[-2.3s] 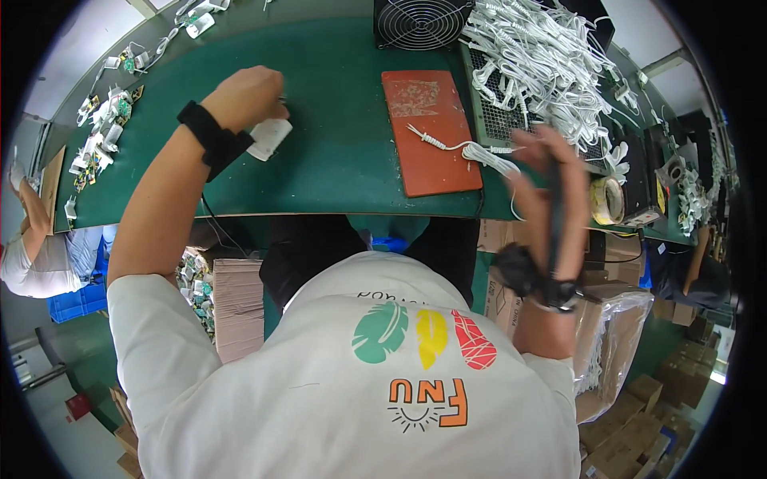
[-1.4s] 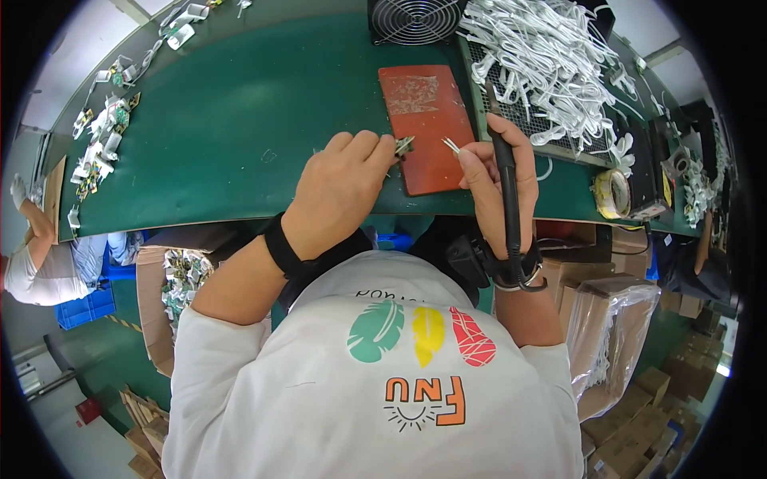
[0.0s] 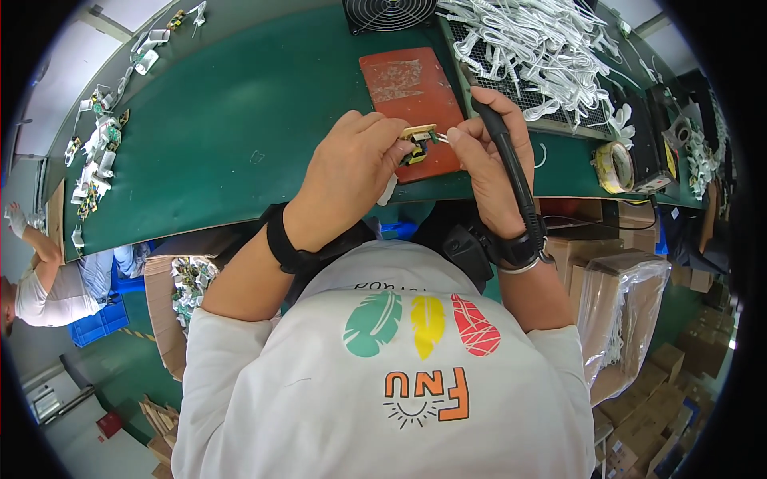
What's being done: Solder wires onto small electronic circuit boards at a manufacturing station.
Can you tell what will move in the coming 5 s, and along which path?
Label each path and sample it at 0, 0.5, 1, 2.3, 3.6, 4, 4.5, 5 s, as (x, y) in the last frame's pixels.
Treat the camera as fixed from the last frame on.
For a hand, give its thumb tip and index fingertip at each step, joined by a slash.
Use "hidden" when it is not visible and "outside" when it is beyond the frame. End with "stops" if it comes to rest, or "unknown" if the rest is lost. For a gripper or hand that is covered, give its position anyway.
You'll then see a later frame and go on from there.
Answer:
black soldering iron: (503, 146) (498, 147) (494, 145) (421, 163) (491, 217) (491, 215) (492, 210) (528, 207)
circuit board with white plug: (415, 144) (420, 146) (419, 148) (359, 150) (390, 165) stops
bundled white cable: (443, 138) (441, 135) (438, 132) (471, 142) (465, 146) stops
left hand: (404, 150)/(403, 137) (407, 152)/(406, 142) (403, 153)/(403, 145) (361, 186)/(363, 173) (376, 159)/(368, 157) (380, 160)/(369, 157) (380, 157)/(370, 158) (377, 149)/(371, 145)
right hand: (450, 135)/(469, 92) (449, 131)/(470, 92) (447, 129)/(470, 92) (398, 176)/(398, 132) (454, 196)/(449, 180) (451, 197)/(446, 181) (455, 192)/(452, 175) (489, 184)/(488, 162)

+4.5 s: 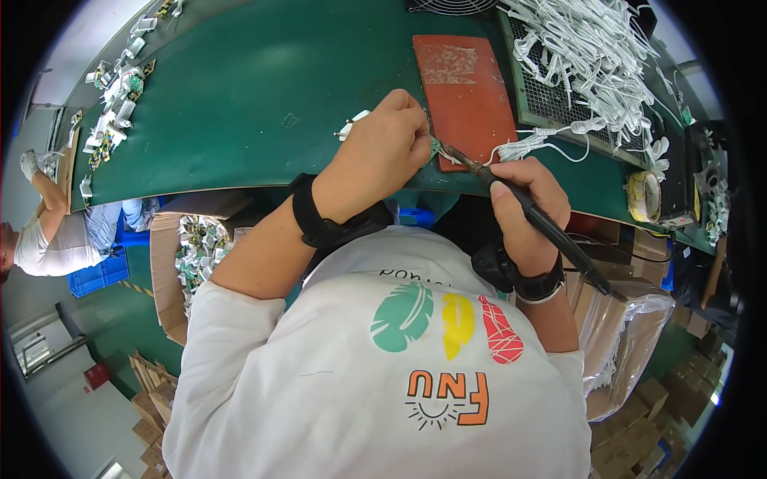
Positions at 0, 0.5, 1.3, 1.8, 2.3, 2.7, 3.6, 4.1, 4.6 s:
black soldering iron: (533, 216) (567, 220) (493, 193) (514, 183) (491, 156) (489, 158) (503, 172) (494, 156) (457, 160)
circuit board with white plug: (431, 148) (426, 147) (244, 21) outside stops
bundled white cable: (519, 147) (519, 147) outside (160, 3) stops
bunch of circuit boards with white plugs: (117, 108) (117, 108) (117, 108) (135, 94) (84, 136) (84, 136) (133, 105) (218, 75) (228, 81)
left hand: (424, 139)/(413, 139) (422, 131)/(416, 126) outside (125, 74)/(120, 91) (184, 57)/(174, 68) (92, 113)/(89, 115) (139, 104)/(142, 104) (206, 29)/(213, 37) (216, 21)/(204, 28)
right hand: (499, 190)/(499, 172) (532, 188)/(536, 166) (476, 152)/(484, 122) (494, 189)/(502, 168) (479, 162)/(472, 137) (478, 153)/(474, 125) (497, 163)/(490, 135) (486, 150)/(476, 135) (438, 181)/(434, 145)

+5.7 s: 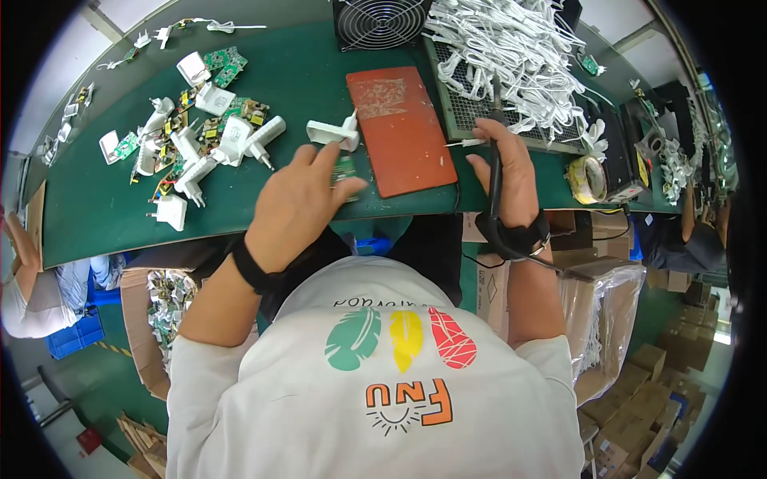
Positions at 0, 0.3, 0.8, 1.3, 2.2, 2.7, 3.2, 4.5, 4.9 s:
black soldering iron: (495, 162) (499, 162) (471, 158) (469, 165) (458, 167) (451, 167) (399, 185) (476, 219) (492, 218)
circuit board with white plug: (339, 152) (355, 163) (376, 151) (379, 152) (383, 155) (364, 147) (352, 168) (369, 181) (371, 182)
bundled white cable: (473, 141) (468, 145) (422, 148) (422, 152) (425, 167) (413, 165) (454, 173) (464, 167) (464, 167)
left hand: (325, 186)/(334, 151) (335, 208)/(357, 183) (361, 159)/(364, 142) (365, 156)/(369, 142) (376, 160)/(375, 149) (365, 177)/(371, 165) (350, 207)/(354, 185) (360, 176)/(356, 174) (358, 172)/(354, 168)
right hand: (486, 151)/(489, 123) (468, 153)/(479, 120) (426, 162)/(449, 122) (430, 161)/(449, 123) (421, 170)/(437, 140) (418, 172)/(428, 137) (375, 195)/(377, 154) (441, 206)/(439, 192) (453, 204)/(449, 189)

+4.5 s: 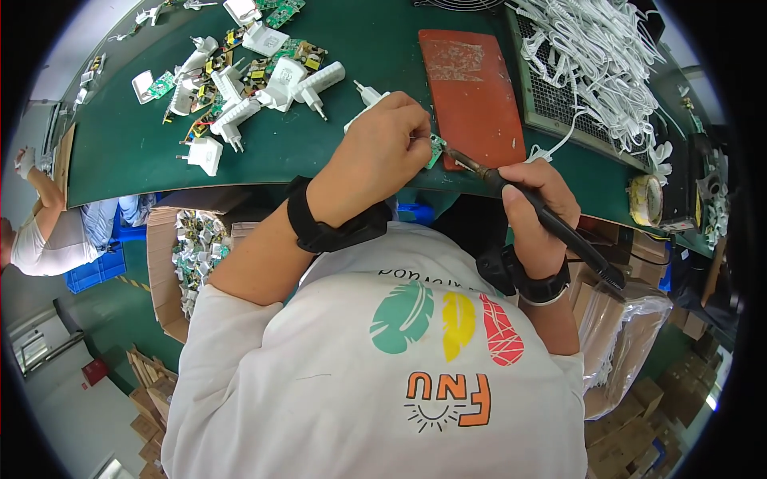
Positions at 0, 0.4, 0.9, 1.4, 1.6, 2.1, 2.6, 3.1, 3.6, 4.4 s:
black soldering iron: (542, 216) (558, 218) (543, 212) (662, 111) (616, 58) (631, 73) (541, 139) (501, 158) (542, 149) (552, 144)
circuit board with white plug: (431, 148) (434, 149) (433, 148) (395, 129) (348, 79) outside stops
bundled white cable: (537, 156) (537, 156) (537, 156) (541, 175) (520, 90) outside stops
circuit board with white plug: (319, 80) (319, 80) (319, 80) (319, 80) (319, 80) (319, 80) (408, 103) (339, 120) (441, 126) (466, 141)
bundled white cable: hidden hidden hidden hidden hidden hidden (516, 130) (544, 147) (493, 138) (497, 127)
left hand: (421, 141)/(416, 137) (419, 136)/(415, 130) (432, 135)/(426, 129) (467, 176)/(463, 173) (416, 67)/(413, 63) (323, 8)/(304, 8) (355, 129)/(367, 116) (386, 154)/(400, 131) (429, 134)/(425, 112) (461, 152)/(458, 125)
right hand: (508, 192)/(508, 177) (519, 193)/(519, 175) (509, 193)/(507, 175) (641, 70)/(646, 55) (618, 40)/(615, 15) (616, 56)/(621, 25) (545, 150)/(530, 110) (482, 154)/(488, 114) (499, 145)/(526, 97) (502, 135)/(544, 92)

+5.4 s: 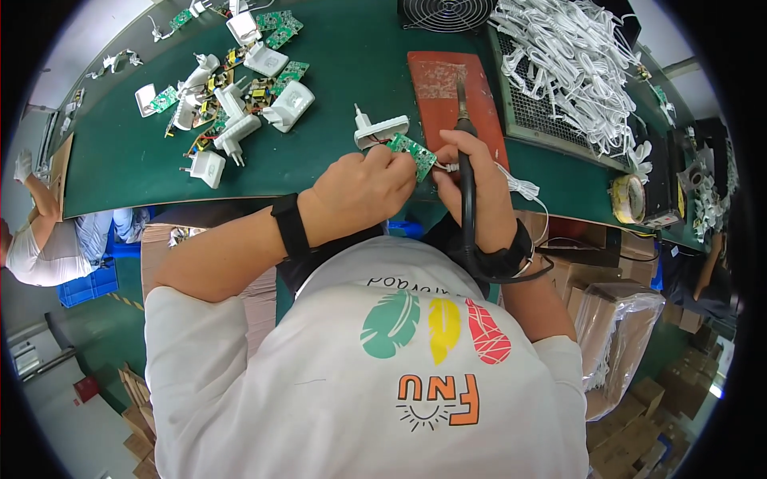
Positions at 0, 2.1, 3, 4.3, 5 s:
black soldering iron: (465, 168) hidden (557, 214) (596, 131) (486, 166)
circuit board with white plug: (401, 146) (424, 159) (424, 163) hidden hidden
bundled white cable: (520, 187) (479, 165) (479, 165) hidden hidden
circuit board with white plug: (290, 96) (290, 96) (290, 96) (290, 102) (365, 129)
bundled white cable: hidden hidden hidden (542, 107) (528, 157)
left hand: (391, 183)/(390, 181) (418, 152)/(413, 147) (425, 151)/(419, 148) (295, 83)/(275, 82) (398, 181)/(416, 152)

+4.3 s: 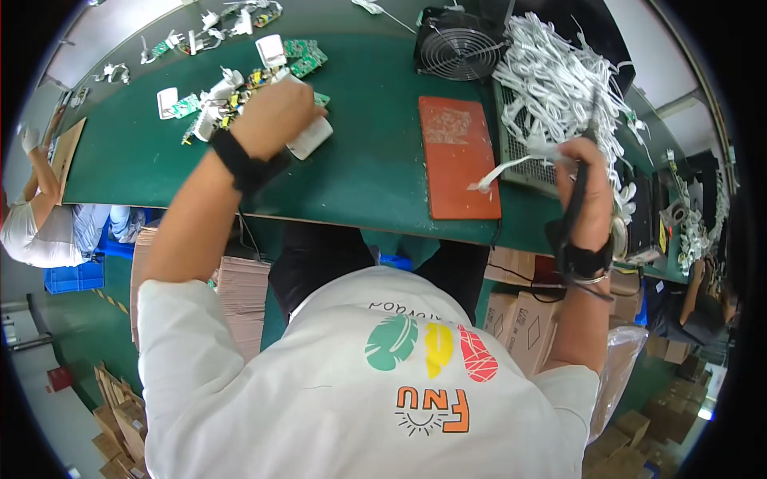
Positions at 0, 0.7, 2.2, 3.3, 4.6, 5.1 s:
black soldering iron: (584, 174) (484, 204) (512, 206) (522, 193) (465, 201) (453, 205)
circuit board with white plug: (312, 127) (379, 162) (379, 162) (444, 197) (397, 177) (419, 195)
bundled white cable: (537, 152) (521, 197) (481, 204) (499, 194) (511, 203) (510, 214)
left hand: (316, 110)/(298, 106) (404, 213)/(422, 188) (457, 194)/(453, 198) (448, 187)/(450, 178) (405, 217)/(414, 207) (420, 191)/(422, 181)
right hand: (563, 167)/(569, 140) (468, 211)/(472, 177) (472, 207)/(496, 167) (479, 189)/(514, 159) (443, 204)/(456, 166) (425, 215)/(442, 172)

